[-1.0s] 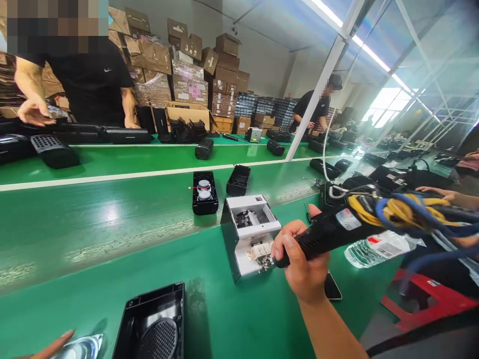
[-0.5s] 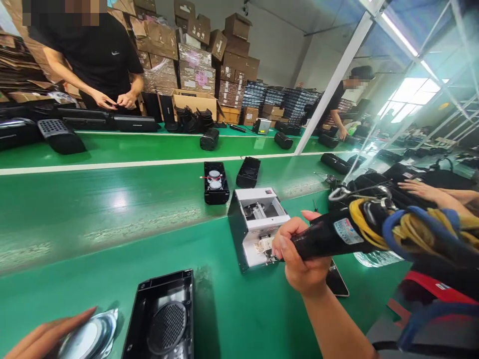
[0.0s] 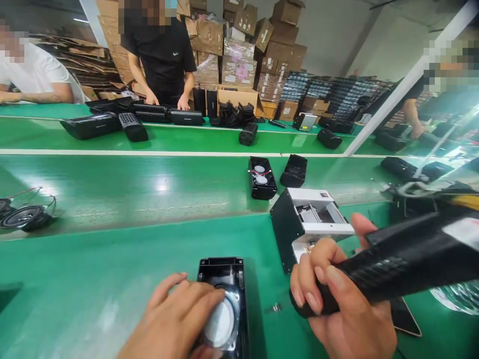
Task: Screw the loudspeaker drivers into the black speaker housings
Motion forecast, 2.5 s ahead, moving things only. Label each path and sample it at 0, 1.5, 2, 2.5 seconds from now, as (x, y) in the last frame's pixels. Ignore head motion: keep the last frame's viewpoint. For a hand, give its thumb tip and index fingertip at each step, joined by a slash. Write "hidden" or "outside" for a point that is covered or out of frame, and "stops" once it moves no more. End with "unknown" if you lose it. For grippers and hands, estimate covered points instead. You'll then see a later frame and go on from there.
black electric screwdriver: (397, 261) hidden (369, 251) (452, 246)
black speaker housing: (223, 317) (228, 312) (243, 311) (258, 309)
round silver loudspeaker driver: (218, 319) (218, 304) (231, 297) (242, 291)
left hand: (197, 333)/(227, 298) (202, 310)/(222, 284) unknown

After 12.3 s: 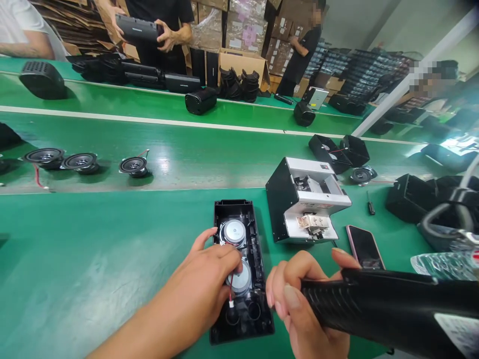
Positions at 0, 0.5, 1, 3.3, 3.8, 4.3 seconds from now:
black electric screwdriver: (389, 309) (359, 320) (357, 279) hidden outside outside
black speaker housing: (241, 271) (239, 272) (231, 246) hidden hidden (243, 285)
round silver loudspeaker driver: (234, 231) (236, 231) hidden hidden hidden (249, 316)
round silver loudspeaker driver: (239, 276) (240, 275) (235, 270) hidden hidden (240, 263)
left hand: (216, 287)/(236, 280) (219, 285)/(239, 284) (244, 245)/(269, 246) unknown
right hand: (293, 286)/(335, 254) (265, 291)/(289, 292) (281, 276)/(304, 230) unknown

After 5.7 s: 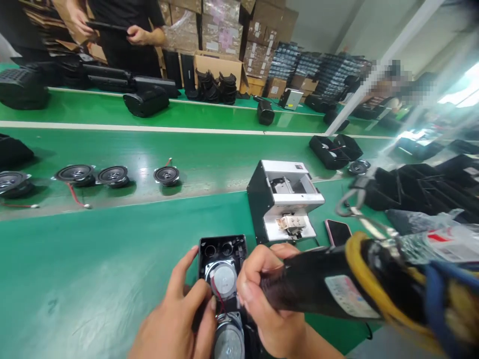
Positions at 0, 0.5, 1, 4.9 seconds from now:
black electric screwdriver: (322, 282) outside (406, 239) (456, 247)
right hand: (243, 280)/(253, 265) (353, 227)/(434, 197) (326, 236)/(358, 206) (338, 221)/(400, 203)

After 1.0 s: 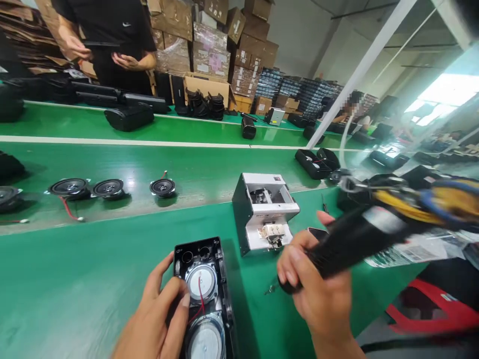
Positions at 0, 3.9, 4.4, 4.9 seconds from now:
black electric screwdriver: (356, 239) (388, 244) (388, 244) (320, 224)
right hand: (295, 240)/(321, 213) (305, 226)/(350, 209) (303, 228)/(344, 210) (286, 233)/(308, 211)

